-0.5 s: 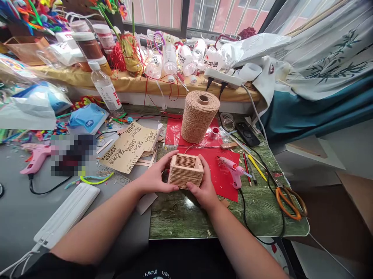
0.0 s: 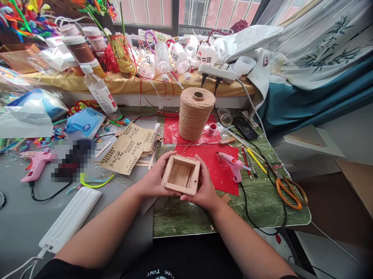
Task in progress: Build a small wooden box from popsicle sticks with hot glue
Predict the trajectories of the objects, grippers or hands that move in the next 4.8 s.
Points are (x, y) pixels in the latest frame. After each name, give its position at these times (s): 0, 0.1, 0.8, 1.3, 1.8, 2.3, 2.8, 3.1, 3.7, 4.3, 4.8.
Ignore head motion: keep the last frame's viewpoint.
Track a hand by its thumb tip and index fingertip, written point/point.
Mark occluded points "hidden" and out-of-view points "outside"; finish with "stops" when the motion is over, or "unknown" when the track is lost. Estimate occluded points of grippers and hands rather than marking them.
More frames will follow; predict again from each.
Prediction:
twine-wrapped popsicle stick box: (181, 174) (182, 178) (181, 166) (186, 171) (184, 176) (182, 173) (182, 171) (178, 168) (183, 174) (183, 183) (184, 184)
left hand: (179, 197)/(175, 152) (178, 198)/(176, 155) (172, 191)/(168, 143) (174, 182)/(176, 153) (178, 197)/(179, 152) (181, 193)/(182, 165) (182, 190)/(184, 168) (179, 186)/(174, 159) (183, 193)/(187, 170) (183, 202)/(185, 169) (183, 203)/(185, 169)
right hand: (181, 201)/(196, 158) (180, 202)/(194, 162) (194, 173)/(196, 153) (199, 180)/(196, 157) (191, 192)/(193, 164) (196, 179)/(199, 166) (200, 171)/(200, 169) (218, 161)/(210, 170) (193, 175)/(192, 167) (194, 176)/(192, 172) (197, 174)/(193, 175)

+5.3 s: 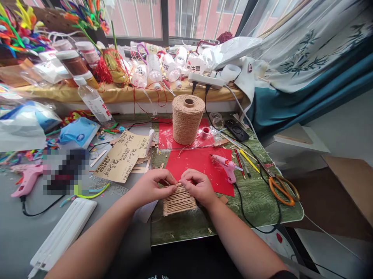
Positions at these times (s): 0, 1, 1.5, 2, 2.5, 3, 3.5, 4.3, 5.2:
twine-wrapped popsicle stick box: (178, 200) (175, 200) (174, 201) stops
pink hot glue gun: (227, 166) (228, 166) (234, 183) (211, 194) (228, 179) (212, 196) (190, 210) (186, 205) (193, 203)
left hand: (177, 187)/(174, 187) (174, 184)/(168, 186) (173, 186)/(167, 185) (173, 185)/(167, 185) (174, 185)/(169, 186) (174, 185)/(173, 186) stops
right hand: (182, 180)/(183, 186) (222, 173)/(229, 162) (223, 185)/(218, 175) (210, 213)/(202, 192) (232, 197)/(226, 180) (221, 220)/(208, 207) (191, 218)/(190, 217) (187, 208)/(191, 212) (193, 205)/(199, 213)

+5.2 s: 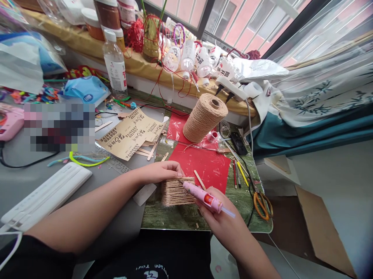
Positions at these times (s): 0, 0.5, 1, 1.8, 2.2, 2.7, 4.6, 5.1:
pink hot glue gun: (205, 198) (209, 199) (211, 198) (215, 198) (218, 199) (228, 195) hidden hidden
left hand: (184, 176)/(180, 178) (184, 177)/(180, 178) (185, 176)/(181, 179) (184, 176)/(180, 178) (184, 176)/(179, 178) (185, 181)/(184, 178) (179, 194)/(187, 186) (172, 155)/(172, 152)
right hand: (200, 200)/(203, 208) (203, 199)/(206, 207) (205, 199)/(210, 208) (210, 202)/(208, 205) (211, 202)/(206, 200) (217, 197)/(212, 196) unknown

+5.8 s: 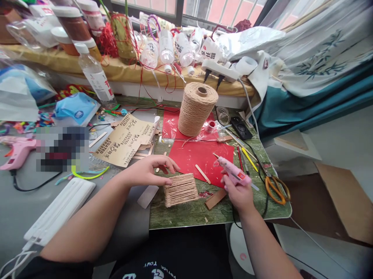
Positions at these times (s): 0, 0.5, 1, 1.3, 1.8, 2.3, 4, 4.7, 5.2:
pink hot glue gun: (235, 172) (201, 199) (196, 197) (195, 196) (195, 197) (198, 196) (241, 167) (238, 166) (237, 166)
left hand: (173, 182)/(172, 176) (167, 181)/(173, 178) (166, 180)/(172, 178) (166, 180)/(173, 179) (167, 181)/(172, 179) (167, 181)/(172, 179) (168, 156)/(168, 161) (169, 157)/(171, 163) (179, 169)/(181, 166)
right hand: (224, 174)/(224, 168) (200, 205)/(197, 206) (197, 205)/(196, 207) (196, 203)/(197, 207) (193, 201)/(200, 209) (195, 200)/(195, 205) (232, 169)/(234, 168) (229, 169)/(231, 168) (228, 169)/(230, 168)

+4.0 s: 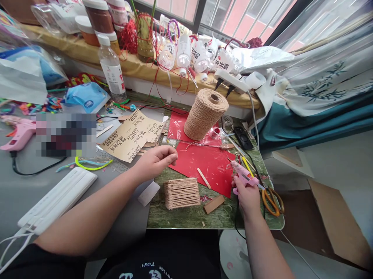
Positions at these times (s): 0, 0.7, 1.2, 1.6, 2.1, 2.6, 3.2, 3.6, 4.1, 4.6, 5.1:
pink hot glue gun: (244, 175) (240, 174) (239, 174) (240, 175) (240, 174) (250, 180) (257, 183) (253, 181) (250, 180) (243, 178) (243, 178)
left hand: (177, 156)/(176, 161) (178, 157)/(178, 163) (187, 170)/(188, 168) (186, 166)/(183, 171) (176, 148)/(175, 152) (195, 160)/(184, 167) (198, 166)/(193, 167) (119, 107)/(114, 134) (155, 143)/(146, 139) (175, 163)/(173, 162) (169, 220)/(175, 169)
right hand: (234, 176)/(236, 176) (231, 176)/(232, 176) (230, 176)/(231, 175) (230, 175)/(231, 175) (230, 176)/(231, 172) (236, 179)/(233, 171) (240, 181)/(236, 170) (237, 179)/(235, 174) (236, 179)/(234, 171) (232, 180)/(231, 176) (251, 202)/(253, 202)

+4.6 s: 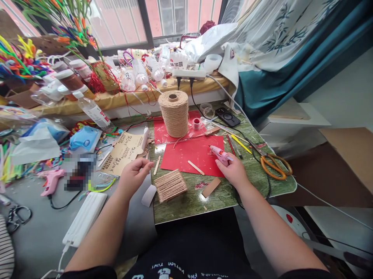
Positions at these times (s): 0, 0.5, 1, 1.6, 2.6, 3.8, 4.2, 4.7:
twine-wrapped popsicle stick box: (171, 185) (171, 186) (171, 180) (184, 187) (179, 186) (180, 191) (177, 190) (177, 190)
left hand: (153, 164)/(154, 164) (164, 212)/(158, 169) (159, 178)/(164, 167) (167, 187)/(171, 169) (166, 187)/(169, 170) (170, 189)/(170, 175) (167, 180)/(169, 169) (182, 171)/(184, 173)
right hand: (217, 161)/(218, 157) (236, 175)/(240, 174) (191, 196)/(194, 168) (192, 195)/(195, 172) (197, 190)/(196, 175) (193, 182)/(194, 184) (224, 171)/(218, 175) (217, 166)/(222, 156)

